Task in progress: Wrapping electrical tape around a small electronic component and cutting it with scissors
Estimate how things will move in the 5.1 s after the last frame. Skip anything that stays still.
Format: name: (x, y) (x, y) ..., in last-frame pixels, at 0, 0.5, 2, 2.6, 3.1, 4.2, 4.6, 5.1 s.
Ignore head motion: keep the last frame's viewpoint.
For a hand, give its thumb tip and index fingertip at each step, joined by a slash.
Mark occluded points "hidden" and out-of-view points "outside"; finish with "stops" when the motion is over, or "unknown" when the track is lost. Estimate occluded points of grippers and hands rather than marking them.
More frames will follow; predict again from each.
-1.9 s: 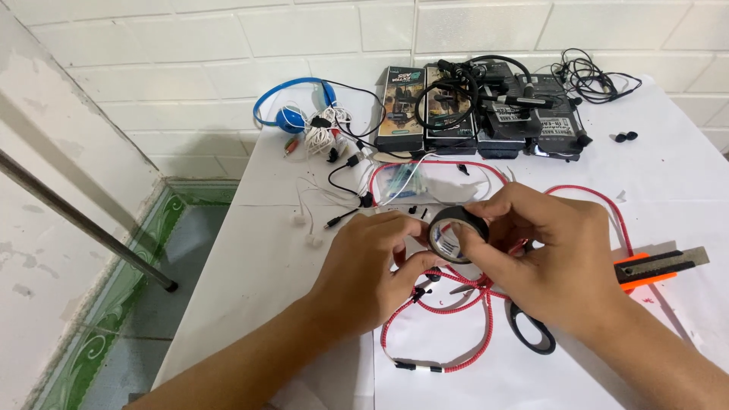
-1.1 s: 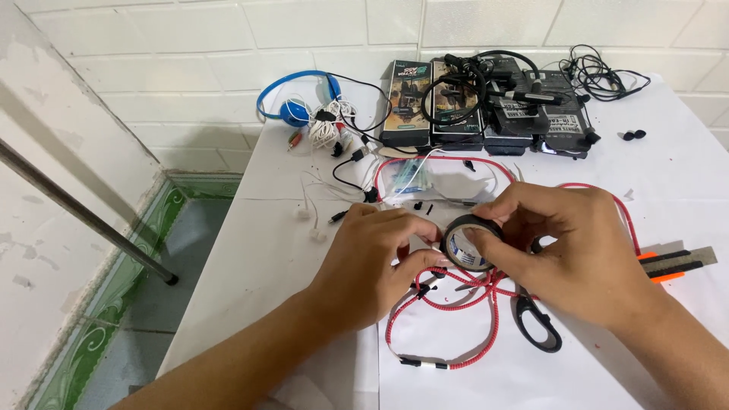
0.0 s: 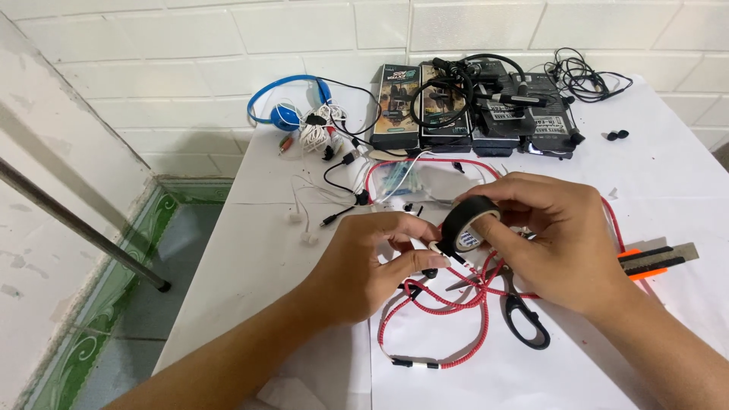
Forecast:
black electrical tape roll: (468, 224) (466, 225) (456, 212) (455, 209) (455, 218) (431, 208) (420, 198) (428, 207)
left hand: (445, 262)/(441, 246) (444, 262)/(440, 246) (437, 244)/(436, 208) (432, 231)/(420, 217) (440, 251)/(427, 241) (429, 235)/(417, 225) (428, 239)/(412, 225) (427, 238)/(424, 222)
right hand: (483, 215)/(461, 204) (474, 223)/(455, 188) (462, 212)/(444, 179) (459, 209)/(441, 190) (463, 204)/(436, 201) (449, 232)/(439, 242) (451, 240)/(431, 236) (447, 253)/(436, 254)

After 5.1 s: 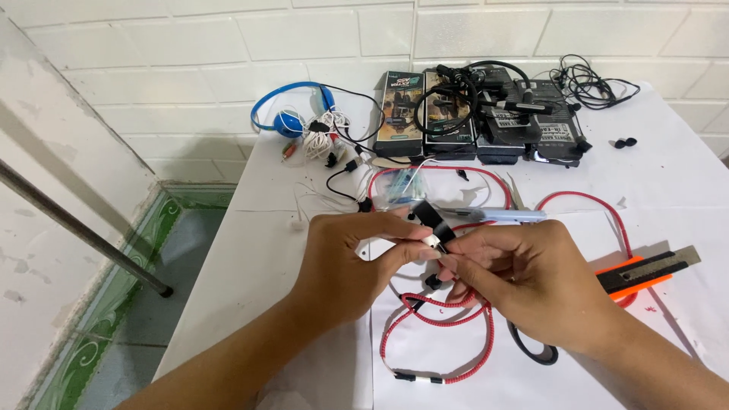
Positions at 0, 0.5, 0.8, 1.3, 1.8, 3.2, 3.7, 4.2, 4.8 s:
black electrical tape roll: (429, 221) (422, 225) (424, 234) (452, 237) stops
orange utility knife: (641, 272) (641, 272) (641, 272) (629, 271) (619, 271) (616, 256) (624, 261) stops
left hand: (429, 250)/(426, 233) (435, 260)/(435, 249) (432, 258)/(436, 246) (438, 261)/(435, 238) (440, 258)/(449, 237) (449, 278)/(446, 263) (445, 285)/(447, 267) (446, 273)/(450, 262) (456, 288)/(444, 268)
right hand: (449, 265)/(438, 266) (449, 272)/(439, 287) (446, 274)/(436, 275) (449, 257)/(456, 299) (455, 253)/(460, 297) (456, 269)/(468, 309) (453, 278)/(486, 312) (451, 273)/(476, 316) (464, 239)/(485, 277)

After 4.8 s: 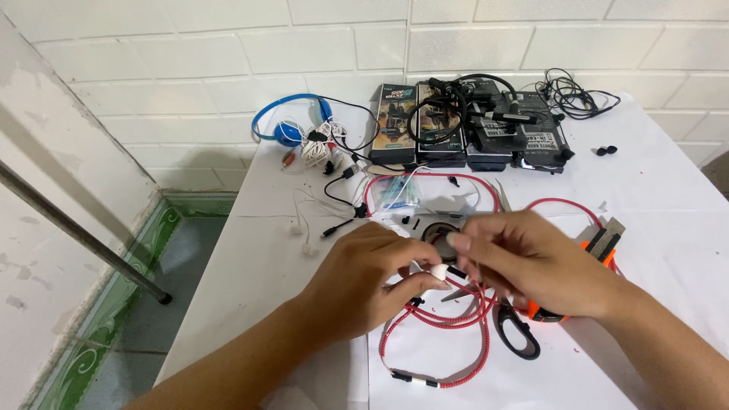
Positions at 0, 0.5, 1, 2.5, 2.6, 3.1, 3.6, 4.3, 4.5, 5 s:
black electrical tape roll: (442, 241) (442, 241) (442, 241) (452, 240) (451, 233) (444, 218) (440, 228) (439, 224) stops
left hand: (446, 289)/(435, 270) (440, 288)/(435, 250) (427, 260)/(435, 229) (417, 261)/(433, 260) (421, 264)/(437, 259) (425, 264)/(438, 252) (427, 265)/(438, 259) (427, 266)/(429, 280) (429, 264)/(433, 281) (428, 263)/(427, 277)
right hand: (454, 243)/(474, 279) (447, 270)/(434, 273) (448, 261)/(423, 246) (451, 241)/(454, 249) (455, 236)/(455, 242) (467, 239)/(446, 210) (447, 255)/(444, 235) (438, 255)/(440, 239) (436, 259)/(435, 237) (451, 259)/(437, 251)

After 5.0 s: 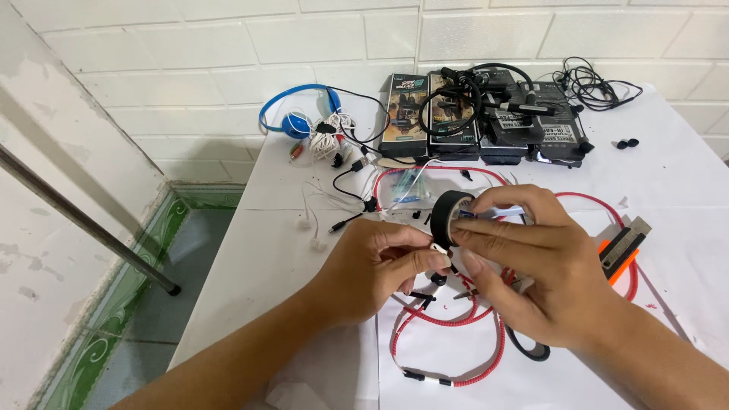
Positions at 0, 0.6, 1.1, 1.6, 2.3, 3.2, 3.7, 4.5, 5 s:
black electrical tape roll: (453, 219) (461, 222) (460, 221) (456, 215) (451, 204) (444, 190) (444, 184) (466, 211) (457, 214)
left hand: (444, 258)/(442, 273) (452, 268)/(454, 265) (450, 259)/(447, 260) (449, 254)/(447, 256) (447, 247)/(453, 238) (429, 217)/(436, 220) (427, 217)/(436, 213) (444, 241)/(455, 238) (420, 217)/(428, 208)
right hand: (470, 254)/(454, 246) (449, 251)/(458, 247) (457, 234)/(459, 250) (448, 241)/(456, 235) (449, 237)/(453, 216) (446, 230)/(441, 210) (445, 227)/(457, 210) (456, 222)/(445, 187) (436, 230)/(447, 209)

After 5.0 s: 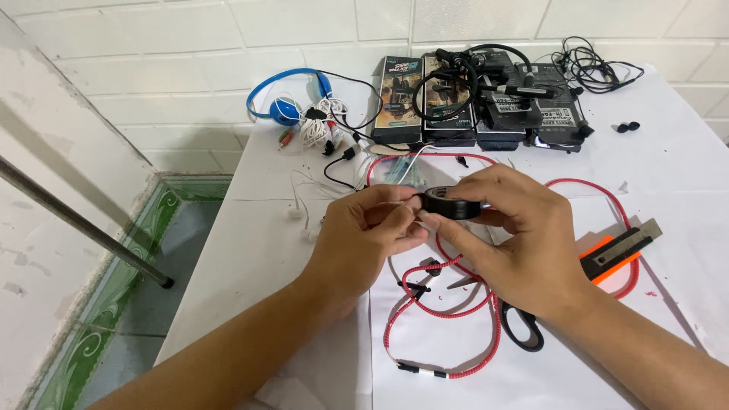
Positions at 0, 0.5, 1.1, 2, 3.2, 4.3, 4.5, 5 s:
black electrical tape roll: (451, 203) (447, 207) (452, 213) (476, 216) (478, 216) (472, 221) stops
left hand: (413, 207)/(422, 197) (417, 205)/(422, 202) (418, 215)/(424, 211) (423, 223)/(425, 215) (443, 257)/(433, 227) (451, 257)/(444, 251) (449, 258)/(442, 250) (442, 255)/(438, 227)
right hand: (429, 220)/(441, 198) (425, 225)/(433, 210) (434, 235)/(439, 216) (461, 228)/(457, 213) (467, 220)/(455, 215) (445, 234)/(453, 226) stops

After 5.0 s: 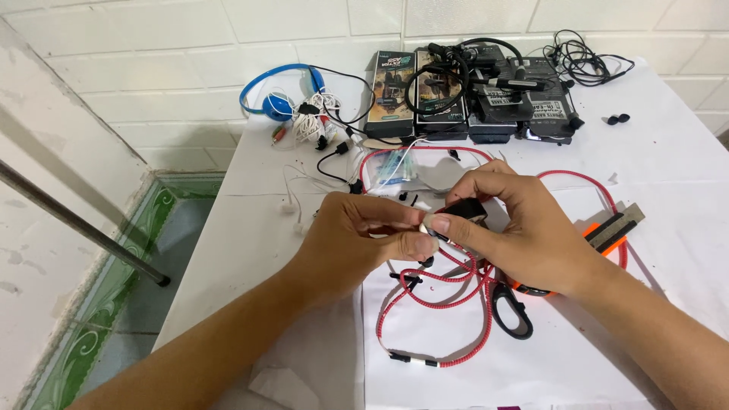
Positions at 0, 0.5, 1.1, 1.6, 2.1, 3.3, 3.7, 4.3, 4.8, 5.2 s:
black electrical tape roll: (464, 212) (463, 210) (458, 217) (434, 210) (419, 194) (413, 186) (414, 185) (411, 190) (415, 189) (420, 196)
left hand: (432, 245)/(430, 218) (435, 244)/(436, 218) (435, 245)/(438, 220) (435, 239)/(419, 230) (425, 225)/(401, 225) (423, 229)/(398, 194) (435, 226)/(403, 192) (428, 226)/(404, 213) (427, 220)/(412, 203) (436, 231)/(415, 209)
right hand: (436, 222)/(444, 217) (433, 223)/(444, 215) (436, 209)/(438, 221) (433, 208)/(455, 233) (436, 216)/(428, 227) (426, 228)/(411, 220) (430, 225)/(423, 213) (438, 218)/(427, 204) (437, 213)/(437, 236) (436, 213)/(450, 242)

